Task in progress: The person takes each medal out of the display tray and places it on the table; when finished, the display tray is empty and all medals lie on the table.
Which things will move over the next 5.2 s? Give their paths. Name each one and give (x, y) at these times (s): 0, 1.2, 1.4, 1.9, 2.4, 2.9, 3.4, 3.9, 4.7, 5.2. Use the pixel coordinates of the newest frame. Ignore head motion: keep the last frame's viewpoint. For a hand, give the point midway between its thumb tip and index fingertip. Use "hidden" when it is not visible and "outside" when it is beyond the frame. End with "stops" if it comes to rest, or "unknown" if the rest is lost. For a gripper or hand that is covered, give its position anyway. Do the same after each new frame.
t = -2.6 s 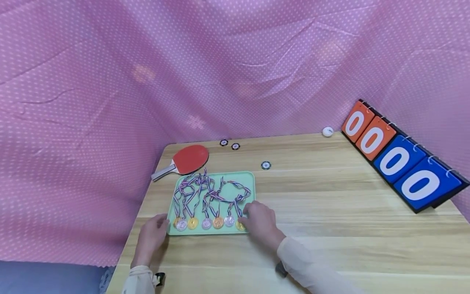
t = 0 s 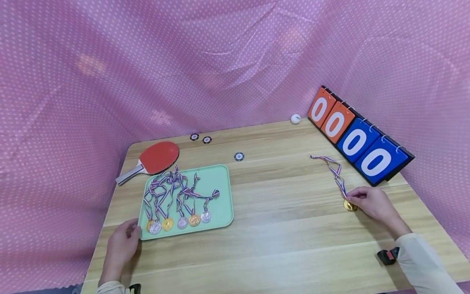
silver medal with striped ribbon: (206, 217) (206, 217) (206, 217) (206, 217) (204, 216) (206, 214) (211, 212) (238, 189) (312, 164) (322, 186)
right hand: (344, 197) (313, 183) (275, 188) (209, 207) (200, 209) (202, 206) (208, 203) (236, 182) (310, 158) (318, 179)

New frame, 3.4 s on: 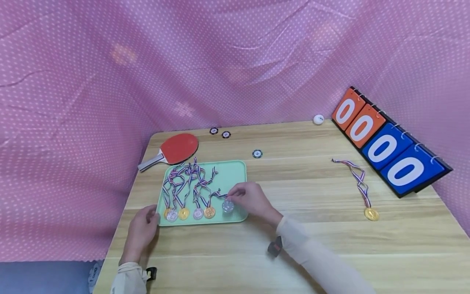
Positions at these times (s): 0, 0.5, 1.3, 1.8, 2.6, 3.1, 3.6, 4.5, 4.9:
silver medal with striped ribbon: (228, 207) (256, 186) (335, 167) (344, 191) (350, 203) stops
right hand: (225, 198) (255, 179) (333, 161) (340, 184) (343, 196) (343, 196) (343, 197) (290, 184) (232, 198)

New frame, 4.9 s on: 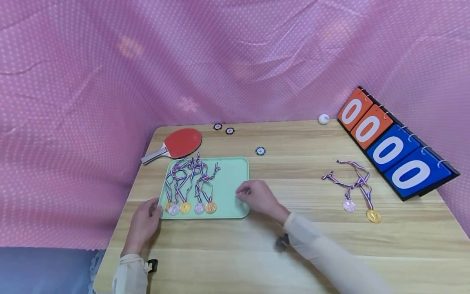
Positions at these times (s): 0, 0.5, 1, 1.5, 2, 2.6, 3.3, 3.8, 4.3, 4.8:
bronze medal with striped ribbon: (211, 207) (209, 208) (211, 209) (215, 207) (226, 197) (243, 170) (285, 125) (323, 168) (331, 195) (329, 201)
right hand: (233, 194) (207, 203) (208, 202) (212, 199) (219, 188) (234, 161) (279, 116) (316, 158) (324, 187) (324, 194)

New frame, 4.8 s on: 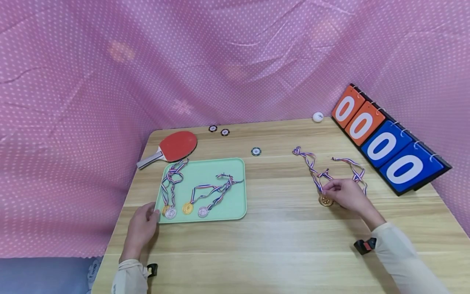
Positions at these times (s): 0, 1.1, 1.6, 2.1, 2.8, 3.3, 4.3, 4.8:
silver medal with striped ribbon: (203, 212) (203, 212) (203, 212) (203, 212) (201, 213) (202, 213) (213, 206) (237, 184)
right hand: (320, 192) (320, 192) (302, 183) (220, 210) (206, 205) (203, 207) (211, 197) (234, 175)

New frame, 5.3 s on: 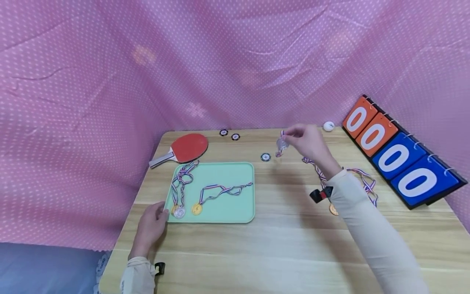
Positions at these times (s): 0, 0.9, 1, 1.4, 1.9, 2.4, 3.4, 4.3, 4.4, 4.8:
silver medal with striped ribbon: (283, 142) (316, 193) (317, 195) (318, 202) stops
right hand: (279, 137) (312, 185) (313, 188) (314, 194) (314, 197) (315, 196) (219, 210) (200, 202) stops

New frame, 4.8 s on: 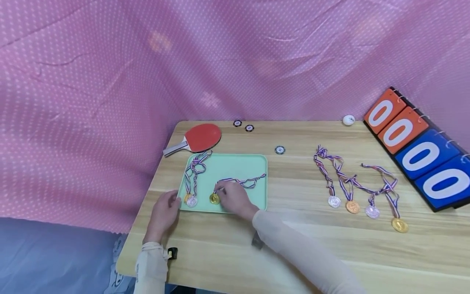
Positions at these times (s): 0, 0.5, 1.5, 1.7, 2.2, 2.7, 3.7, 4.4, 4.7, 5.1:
gold medal with striped ribbon: (214, 198) (219, 199) (254, 204) (263, 207) (293, 191) (305, 132) (315, 185) (316, 195) stops
right hand: (213, 191) (216, 193) (249, 197) (257, 198) (286, 181) (300, 124) (311, 176) (311, 187) stops

